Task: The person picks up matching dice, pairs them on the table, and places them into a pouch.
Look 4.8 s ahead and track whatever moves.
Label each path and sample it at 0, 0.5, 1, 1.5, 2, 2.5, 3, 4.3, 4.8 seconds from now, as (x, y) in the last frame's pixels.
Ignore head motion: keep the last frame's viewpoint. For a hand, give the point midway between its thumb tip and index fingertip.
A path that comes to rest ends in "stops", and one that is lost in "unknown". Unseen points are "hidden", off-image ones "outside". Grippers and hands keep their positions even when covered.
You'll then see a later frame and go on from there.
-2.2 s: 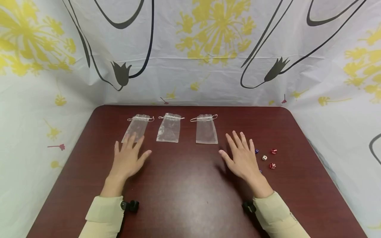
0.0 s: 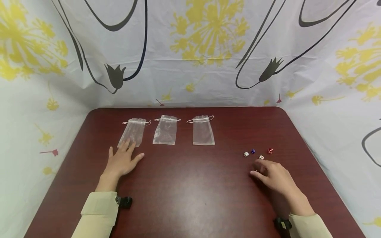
blue die: (257, 171) (257, 170) (251, 167) (235, 159) (209, 157) (184, 168) (183, 170) (184, 174) (184, 174)
right hand: (255, 169) (257, 173) (252, 168) (236, 161) (209, 159) (186, 170) (185, 175) (261, 140) (258, 151)

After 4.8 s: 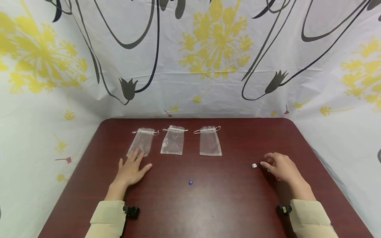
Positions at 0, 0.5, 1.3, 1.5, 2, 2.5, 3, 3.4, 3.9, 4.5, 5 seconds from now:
blue die: (261, 163) (261, 163) (256, 158) (253, 155) (240, 159) (225, 164) (211, 172) (208, 178) stops
right hand: (265, 161) (264, 166) (260, 159) (256, 158) (243, 161) (228, 166) (214, 173) (213, 180) (212, 180) (215, 169) (215, 166)

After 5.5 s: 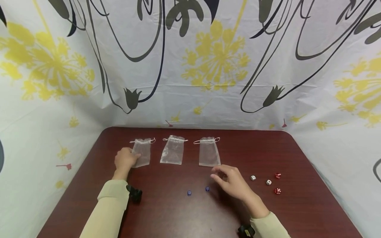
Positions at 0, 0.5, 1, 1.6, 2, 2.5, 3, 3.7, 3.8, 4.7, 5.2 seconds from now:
sheer white drawstring pouch: (141, 153) (156, 142) (181, 154) (192, 161) (193, 162) (191, 168) (191, 168) (191, 169) (191, 168) (185, 162) (185, 163)
left hand: (140, 154) (156, 145) (179, 158) (191, 168) (183, 151) (189, 158) (184, 158) (184, 158) (182, 161) (177, 157) (179, 157)
right hand: (215, 174) (217, 165) (211, 157) (207, 155) (208, 158) (204, 162) (205, 161) (201, 160) (203, 160) (199, 160) (201, 156)

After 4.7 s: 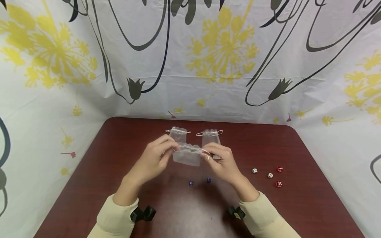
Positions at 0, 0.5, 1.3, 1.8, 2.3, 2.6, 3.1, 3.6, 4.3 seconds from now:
blue die: (191, 183) (191, 183) (191, 183) (191, 183) (191, 183) (191, 186) (192, 179) (199, 151) hidden
sheer white drawstring pouch: (188, 155) (188, 156) (185, 155) (182, 152) (181, 151) (181, 152) (180, 153) (180, 156) (188, 151)
left hand: (181, 150) (183, 150) (181, 151) (176, 148) (173, 148) (174, 150) (173, 151) (176, 153) (187, 146)
right hand: (203, 154) (205, 150) (200, 152) (199, 163) (192, 185) (193, 187) (195, 180) (202, 152) (201, 139)

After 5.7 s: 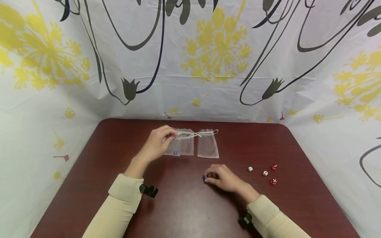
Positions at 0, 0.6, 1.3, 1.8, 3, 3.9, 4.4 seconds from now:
blue die: (205, 177) (207, 164) (207, 146) (204, 139) hidden hidden hidden
sheer white drawstring pouch: (177, 143) (177, 144) (179, 146) (183, 147) (190, 151) (197, 149) (197, 147)
left hand: (179, 137) (178, 139) (178, 140) (181, 142) (186, 137) (191, 150) (187, 142)
right hand: (208, 178) (209, 165) (210, 148) (206, 141) (202, 143) (205, 133) (206, 135)

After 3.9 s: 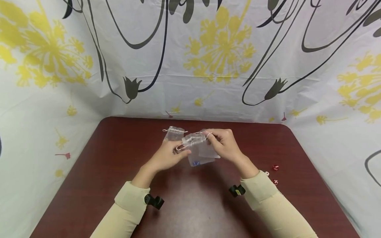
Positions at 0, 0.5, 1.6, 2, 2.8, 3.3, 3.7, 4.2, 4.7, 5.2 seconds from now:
sheer white drawstring pouch: (199, 149) (200, 147) (166, 146) (138, 144) (136, 140) stops
left hand: (192, 150) (189, 142) (147, 129) (119, 131) (120, 124) (145, 137) (165, 144) (172, 147) (175, 154) (175, 156)
right hand: (208, 134) (208, 135) (193, 132) (163, 130) (159, 117) (173, 128) (193, 134) (220, 140) (244, 142) (255, 159)

